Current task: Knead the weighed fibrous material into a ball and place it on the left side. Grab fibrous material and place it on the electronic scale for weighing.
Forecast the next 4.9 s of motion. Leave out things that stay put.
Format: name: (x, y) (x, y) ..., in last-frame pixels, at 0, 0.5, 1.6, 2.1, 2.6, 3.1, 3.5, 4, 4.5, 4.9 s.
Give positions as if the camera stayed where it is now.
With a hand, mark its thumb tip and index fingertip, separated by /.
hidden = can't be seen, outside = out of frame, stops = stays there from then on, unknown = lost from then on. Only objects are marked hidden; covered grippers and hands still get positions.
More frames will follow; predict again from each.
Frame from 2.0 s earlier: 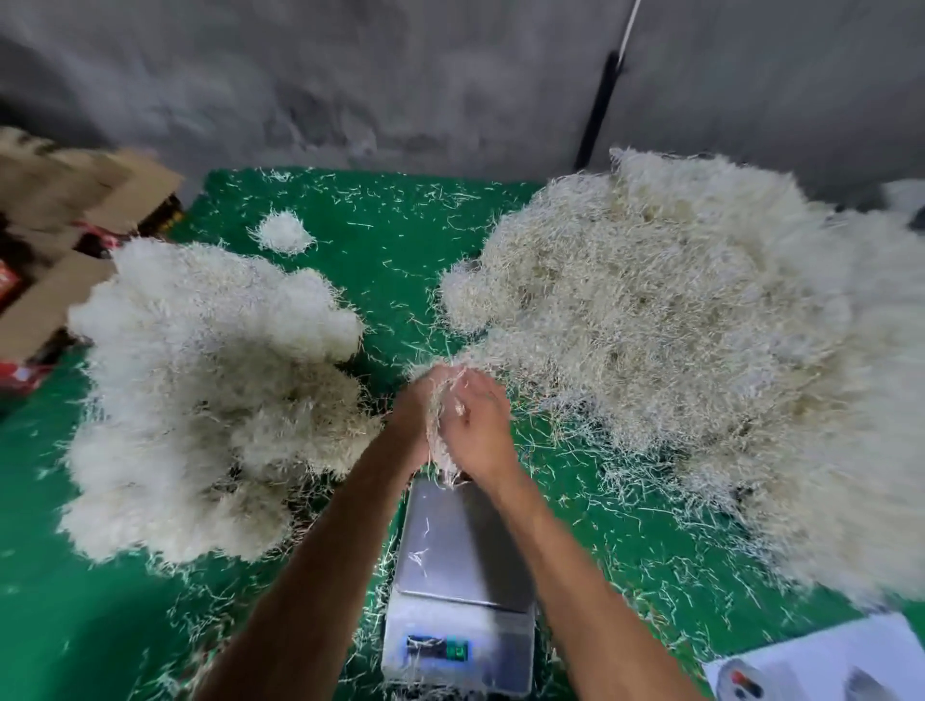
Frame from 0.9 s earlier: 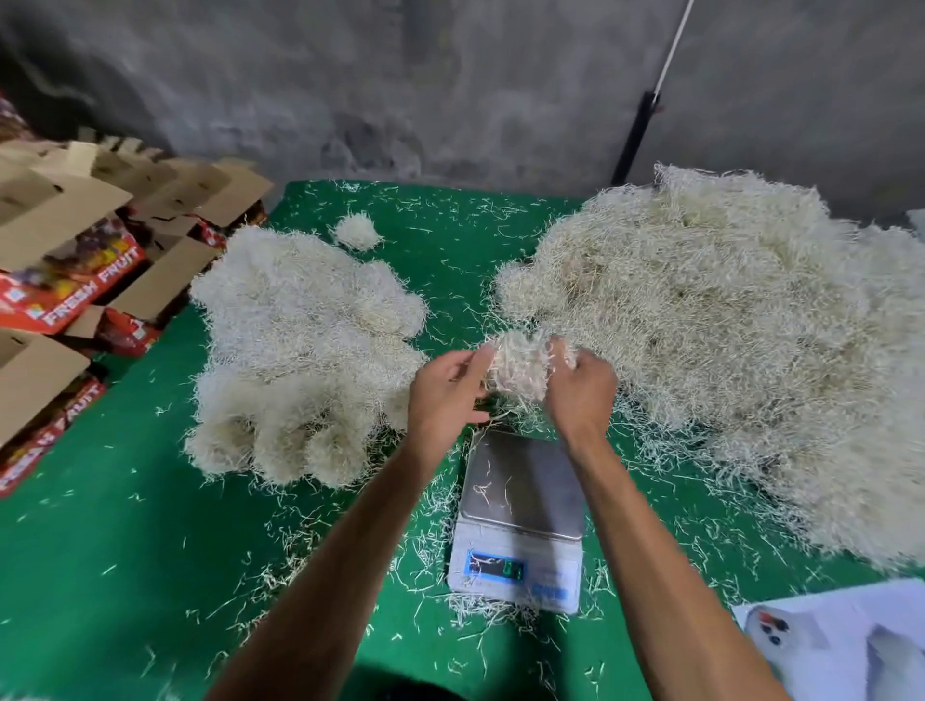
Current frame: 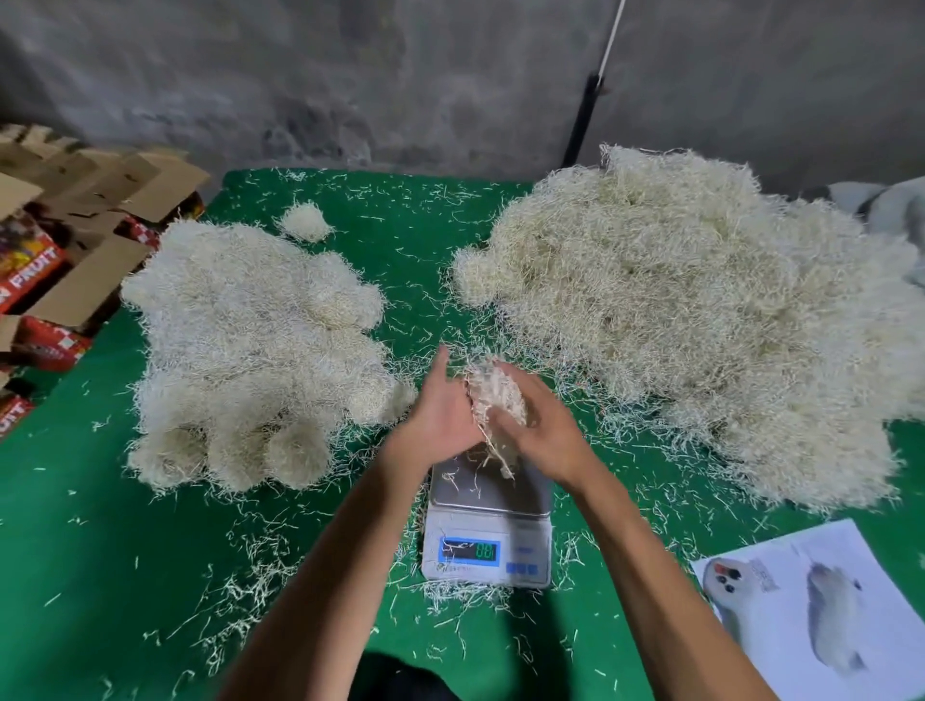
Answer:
ball of pale shredded fibre: (494, 400) (491, 455) (491, 455) (427, 465) (361, 420) (321, 405) (308, 418) (314, 371) (281, 280) hidden
left hand: (454, 349)/(494, 381) (415, 430)/(418, 429) (401, 481)/(408, 461) (411, 467)/(391, 453) (352, 398)/(385, 396) (342, 391)/(347, 371) (313, 393)/(333, 377) (277, 368)/(372, 377) (277, 339)/(328, 353) (396, 314)/(417, 329)
right hand: (490, 410)/(494, 362) (525, 409)/(542, 404) (520, 433)/(551, 418) (425, 484)/(433, 447) (360, 433)/(360, 405) (285, 396)/(288, 363) (290, 408)/(278, 375) (281, 354)/(302, 374) (288, 295)/(312, 261) (407, 323)/(416, 305)

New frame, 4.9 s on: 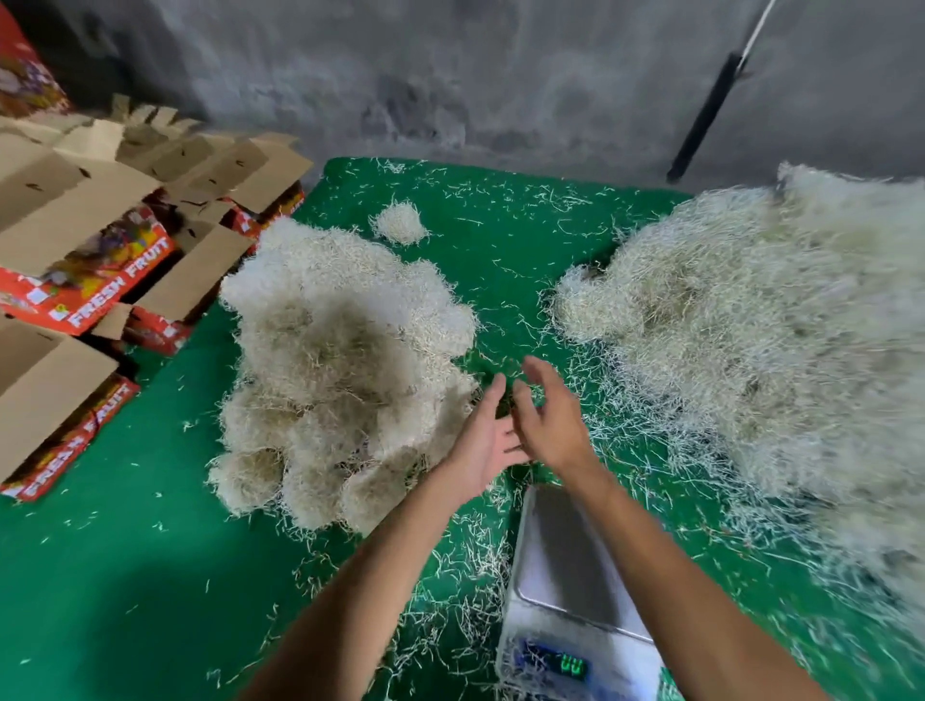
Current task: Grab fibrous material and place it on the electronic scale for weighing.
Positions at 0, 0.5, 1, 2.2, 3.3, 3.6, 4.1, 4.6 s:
ball of pale shredded fibre: (585, 305) (585, 305) (571, 313) (591, 551) stops
left hand: (507, 375)/(528, 389) (571, 301)/(599, 320) (563, 315)/(561, 335) (535, 526)/(534, 523) (518, 561)/(522, 563) (518, 559)/(524, 565) (614, 487)/(620, 499) (563, 403)/(566, 416)
right hand: (516, 381)/(527, 356) (595, 336)/(605, 311) (565, 345)/(570, 326) (632, 552)/(656, 532) (698, 598)/(707, 579) (684, 587)/(691, 571) (695, 545)/(701, 537) (592, 451)/(617, 426)

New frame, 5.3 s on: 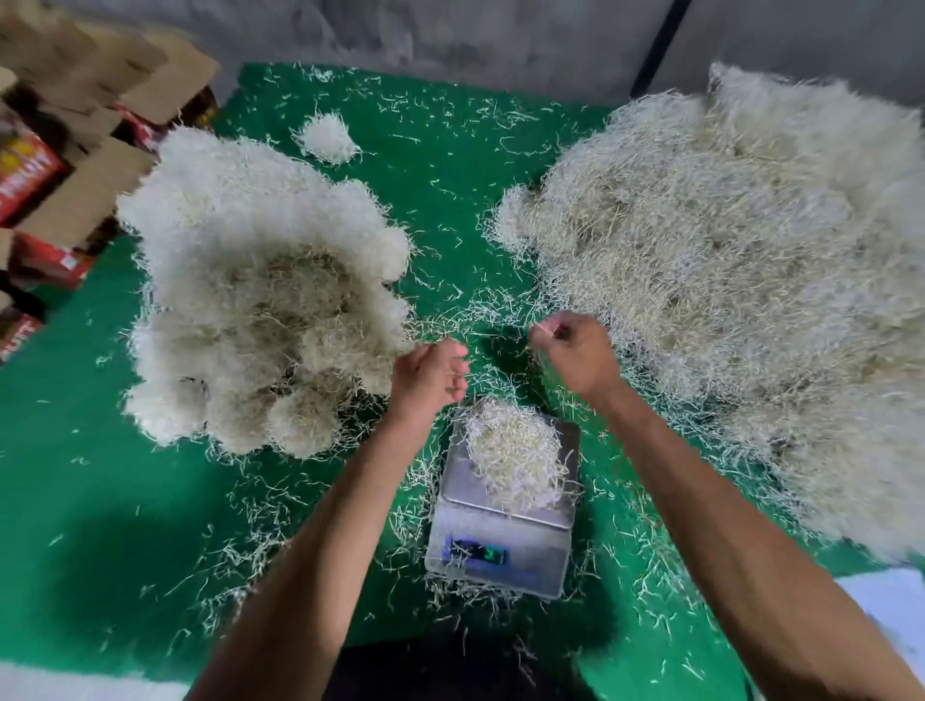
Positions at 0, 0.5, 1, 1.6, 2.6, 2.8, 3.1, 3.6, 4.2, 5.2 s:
left hand: (460, 347)/(464, 360) (457, 421)/(461, 420) (444, 446)/(454, 444) (445, 472)/(453, 470) (444, 520)/(451, 528) (437, 515)/(444, 521) (430, 506)/(435, 511) (421, 496)/(429, 497) (414, 508)/(422, 508) (420, 540)/(432, 498)
right hand: (534, 335)/(536, 343) (523, 428)/(532, 442) (591, 401)/(566, 422) (603, 433)/(583, 453) (583, 576)/(586, 548) (588, 571)/(583, 554) (623, 465)/(616, 464) (571, 443)/(548, 450) (590, 465)/(573, 458) (591, 543)/(571, 540)

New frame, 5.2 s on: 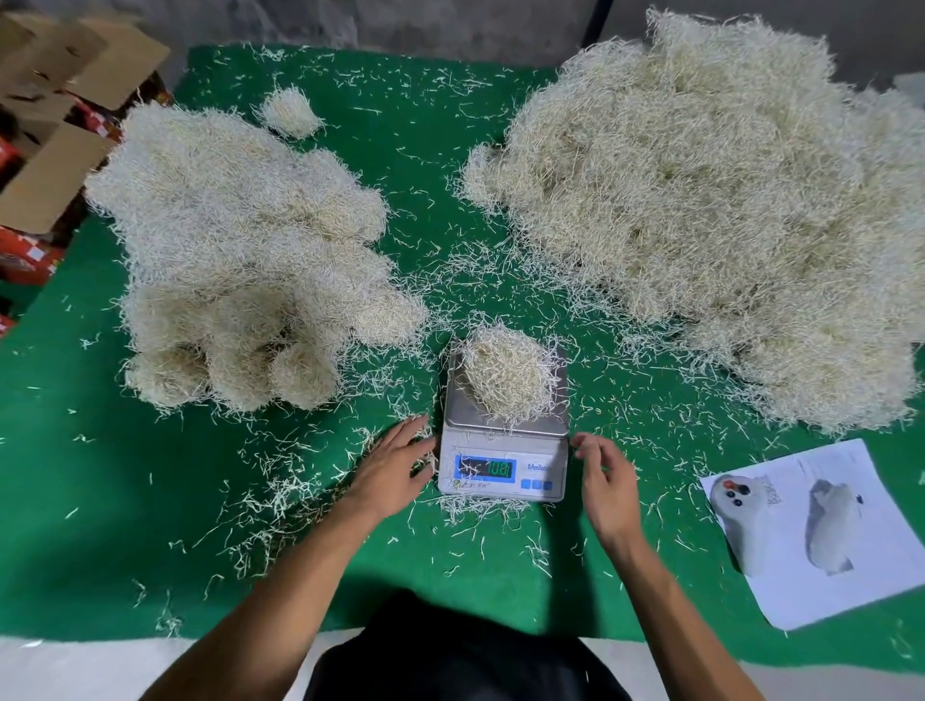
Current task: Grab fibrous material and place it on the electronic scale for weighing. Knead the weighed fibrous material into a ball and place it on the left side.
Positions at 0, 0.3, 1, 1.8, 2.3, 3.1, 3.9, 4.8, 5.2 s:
ball of pale shredded fibre: (509, 374) (509, 374) (509, 374) (490, 332) (453, 312) (385, 290) (246, 161) hidden hidden
left hand: (431, 466)/(437, 429) (422, 469)/(433, 456) (422, 398)/(405, 404) (460, 298)/(493, 319) (431, 270)/(476, 299) (384, 272)/(428, 293) (282, 250)/(321, 256) (549, 204)/(547, 216) (518, 233)/(517, 240)
right hand: (586, 441)/(568, 443) (591, 436)/(571, 439) (607, 404)/(588, 407) (493, 316)/(478, 322) (426, 301)/(416, 268) (371, 270)/(359, 246) (249, 148)/(272, 122) (559, 247)/(572, 217) (552, 266)/(547, 246)

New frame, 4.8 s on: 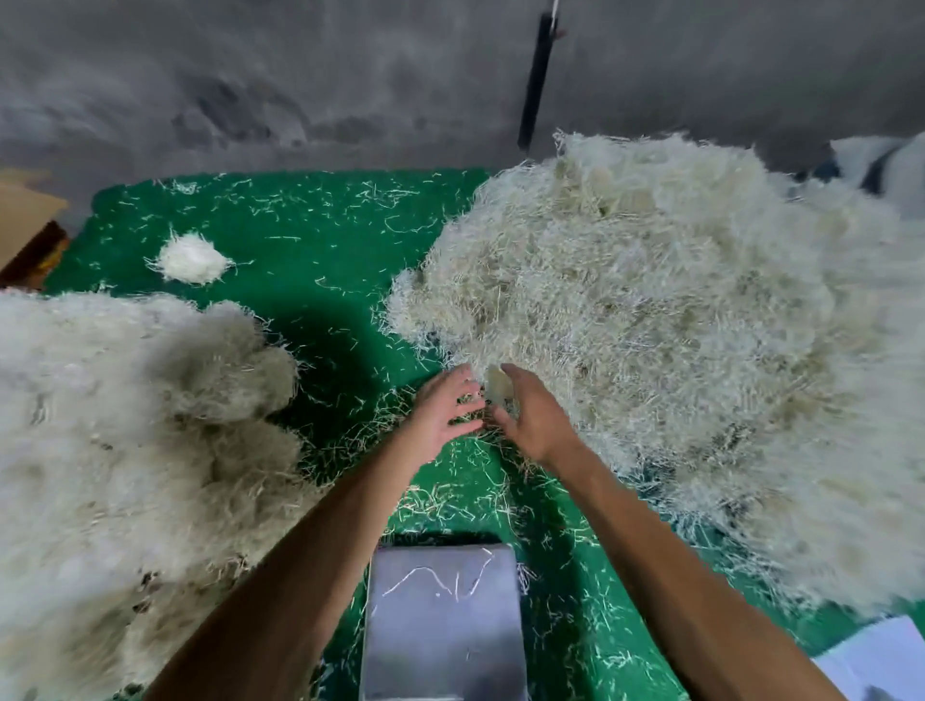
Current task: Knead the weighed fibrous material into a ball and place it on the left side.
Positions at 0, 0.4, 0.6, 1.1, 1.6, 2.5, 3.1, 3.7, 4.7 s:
bunch of pale shredded fibre: hidden (477, 387) (455, 409) (399, 453) (393, 203) outside outside outside hidden
left hand: (470, 366)/(474, 370) (448, 382)/(451, 385) (452, 380)/(452, 397) (383, 398)/(368, 387) (431, 115)/(409, 61) outside outside unknown
right hand: (491, 410)/(504, 367) (496, 407)/(487, 383) (456, 424)/(462, 414) (448, 444)/(473, 432) (449, 177)/(437, 199) (641, 186)/(662, 193) (599, 41)/(630, 46) (556, 243)/(599, 163) outside

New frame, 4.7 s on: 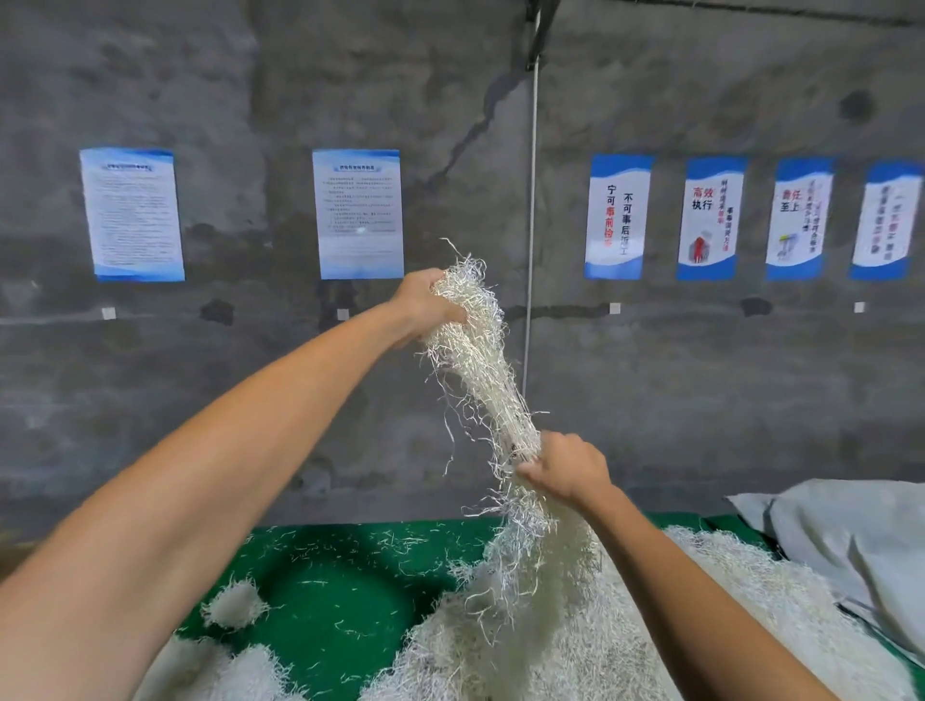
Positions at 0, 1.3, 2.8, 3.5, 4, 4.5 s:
bunch of pale shredded fibre: (471, 335) (471, 383) (403, 397) (482, 417) (420, 452) (453, 477)
left hand: (465, 321)/(438, 276) (453, 353)/(450, 328) (383, 401)/(385, 407) (456, 394)/(479, 406) (490, 464)/(479, 465) (455, 460)/(433, 456)
right hand: (524, 463)/(546, 465) (539, 524)/(553, 532) (544, 508)/(551, 519) (464, 485)/(466, 504) (524, 484)/(528, 491) (477, 479)/(489, 493)

